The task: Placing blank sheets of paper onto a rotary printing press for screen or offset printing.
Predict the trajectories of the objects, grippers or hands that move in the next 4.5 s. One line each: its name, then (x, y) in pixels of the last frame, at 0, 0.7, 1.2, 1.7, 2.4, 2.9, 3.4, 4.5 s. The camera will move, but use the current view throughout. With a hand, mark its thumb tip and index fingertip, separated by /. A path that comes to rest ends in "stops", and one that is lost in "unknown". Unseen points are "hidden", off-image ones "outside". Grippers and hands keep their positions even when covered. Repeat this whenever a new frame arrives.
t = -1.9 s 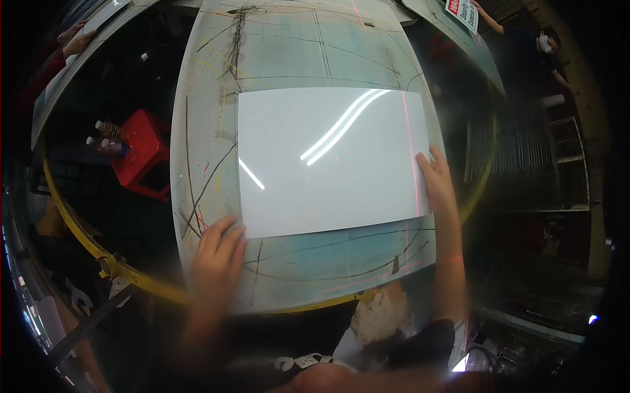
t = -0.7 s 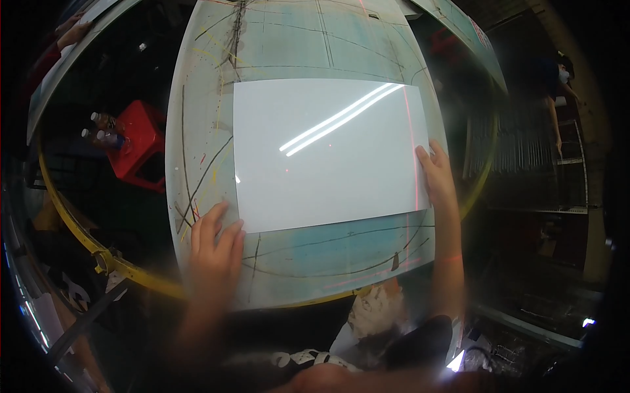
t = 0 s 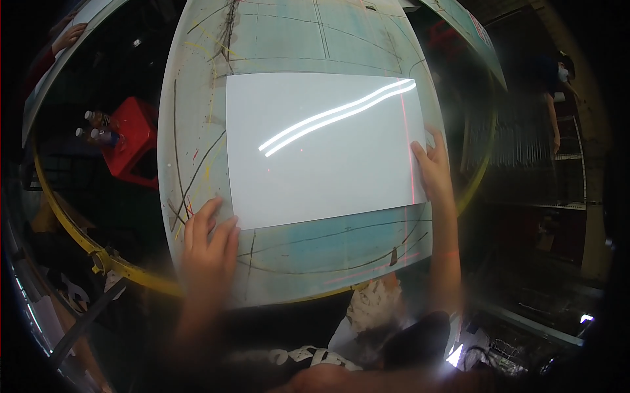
glossy white sheet: (328, 147) (327, 148) (321, 150) (320, 151) (77, 45) stops
left hand: (232, 234)/(232, 222) (232, 235)/(233, 226) (230, 233)/(230, 227) (228, 232)/(229, 224) (231, 269)/(228, 244) (246, 294)/(253, 276) (259, 315)/(266, 298) (317, 359)/(332, 350)
right hand: (412, 141)/(420, 125) (412, 143)/(420, 127) (405, 146)/(415, 128) (402, 148)/(413, 129) (443, 200)/(454, 178) (406, 362)/(416, 354) (391, 365)/(403, 359) (426, 384)/(424, 389)

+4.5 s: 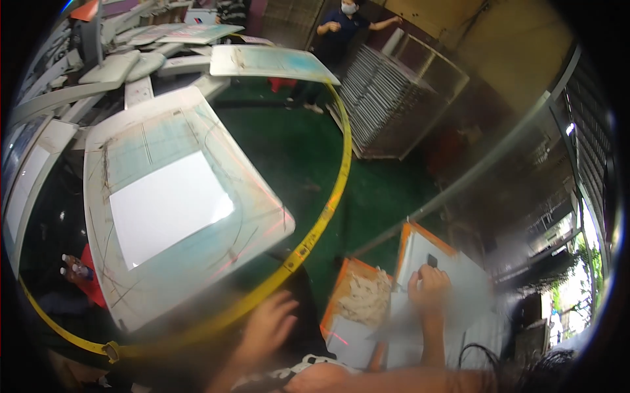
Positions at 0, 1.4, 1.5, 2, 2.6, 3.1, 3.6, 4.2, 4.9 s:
glossy white sheet: (418, 319) (294, 153) (288, 153) (281, 140) (282, 131) (280, 140) stops
left hand: (295, 321)/(295, 302) (272, 200)/(262, 188) (270, 204)/(262, 192) (267, 205)/(262, 198) (264, 206)/(261, 198) (265, 206)/(261, 199) (264, 206)/(261, 199) (263, 208)/(260, 202) (262, 210)/(258, 205)
right hand: (414, 275)/(418, 279) (336, 136)/(331, 124) (329, 135)/(324, 124) (317, 134)/(311, 124) unknown

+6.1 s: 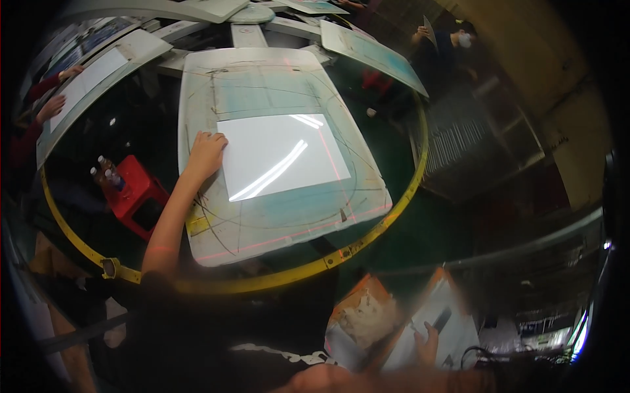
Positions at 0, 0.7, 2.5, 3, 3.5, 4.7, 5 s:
glossy white sheet: (282, 154) (105, 64) stops
glossy white sheet: hidden (398, 368) (430, 309) (385, 183) (364, 147) (335, 123) (334, 123)
left hand: (219, 150)/(225, 142) outside (342, 314)/(352, 303) (313, 217)/(312, 203) (296, 181)/(297, 164) (281, 186)/(280, 174) (280, 185)/(280, 174)
right hand: (415, 333)/(425, 323) (391, 333)/(404, 324) (374, 285)/(387, 272) (445, 200)/(455, 180) (411, 152)/(413, 141) (382, 134)/(383, 126) (381, 133)/(382, 125)

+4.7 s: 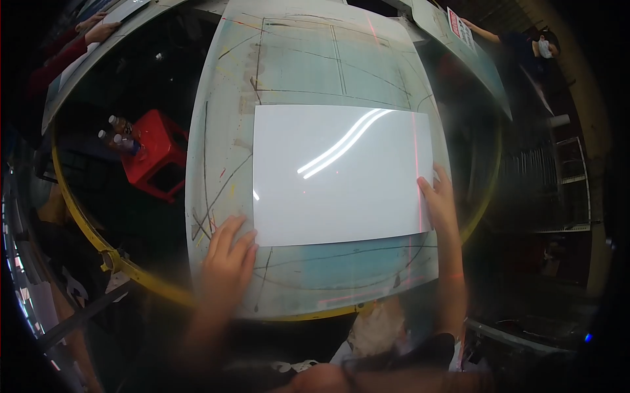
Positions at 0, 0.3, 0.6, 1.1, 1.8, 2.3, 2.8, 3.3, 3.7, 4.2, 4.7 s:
glossy white sheet: (345, 174) (344, 174) (343, 173) (341, 175) (338, 178) (337, 178) (335, 178) (335, 178) (335, 178) (335, 192) (335, 192)
left hand: (250, 250)/(251, 237) (250, 248)/(251, 235) (250, 249)/(251, 236) (251, 247)/(250, 234) (248, 247)/(249, 235) (247, 246)/(248, 234) (247, 246)/(247, 235) (246, 245)/(247, 234) (246, 245)/(247, 233) (267, 277)/(276, 266) outside
right hand: (419, 179)/(426, 163) (417, 178)/(424, 162) (416, 179)/(423, 163) (413, 179)/(424, 161) (407, 181)/(420, 162) (405, 181)/(418, 162) (404, 181)/(417, 162) (403, 181)/(416, 162) (403, 181)/(416, 163) (412, 193)/(423, 169) (426, 365)/(439, 355)

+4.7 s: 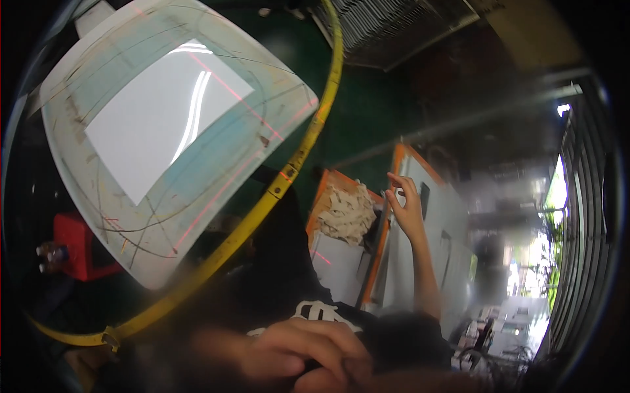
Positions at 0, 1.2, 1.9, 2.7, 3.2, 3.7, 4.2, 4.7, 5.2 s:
glossy white sheet: hidden (401, 268) (440, 249) (251, 89) (214, 89) (206, 82) (213, 93) (204, 84) (204, 88)
left hand: (292, 373)/(306, 379) (356, 366)/(375, 379) (377, 272)/(380, 249) (192, 142)/(172, 125) (181, 191)/(167, 174) (182, 190)/(170, 176) unknown
right hand: (386, 192)/(389, 175) (389, 232)/(393, 224) (372, 223)/(376, 220) (331, 63)/(322, 55) (274, 47)/(268, 45) (275, 49)/(269, 47) (274, 51)/(268, 50) (273, 50)/(267, 48) (272, 57)/(271, 41)

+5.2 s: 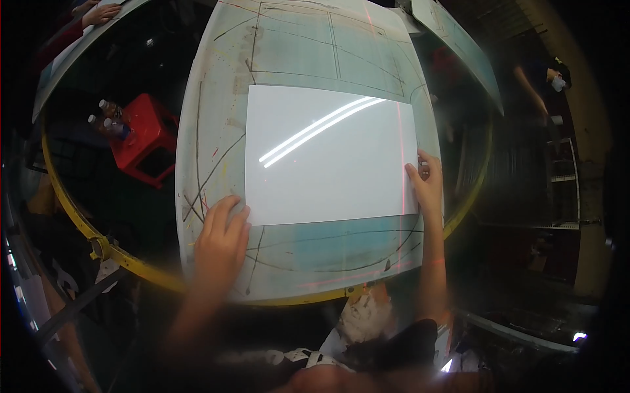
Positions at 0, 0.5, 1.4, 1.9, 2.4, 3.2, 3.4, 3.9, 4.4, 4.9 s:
glossy white sheet: hidden hidden hidden hidden hidden outside outside outside outside (378, 349)
left hand: (244, 228)/(245, 212) (243, 227)/(244, 212) (241, 226)/(242, 211) (241, 226)/(242, 211) (232, 256)/(234, 231) (257, 291)/(262, 278) (265, 306)/(272, 294) (239, 260)/(247, 252) (317, 360)/(330, 351) (303, 327)/(308, 308)
right hand: (407, 166)/(417, 149) (402, 168)/(413, 151) (402, 168)/(413, 151) (402, 168)/(413, 152) (420, 219)/(432, 197) (384, 368)/(391, 364) (385, 369)/(391, 366) (388, 374)/(392, 372) (405, 376)/(403, 379) (431, 371)/(462, 374)

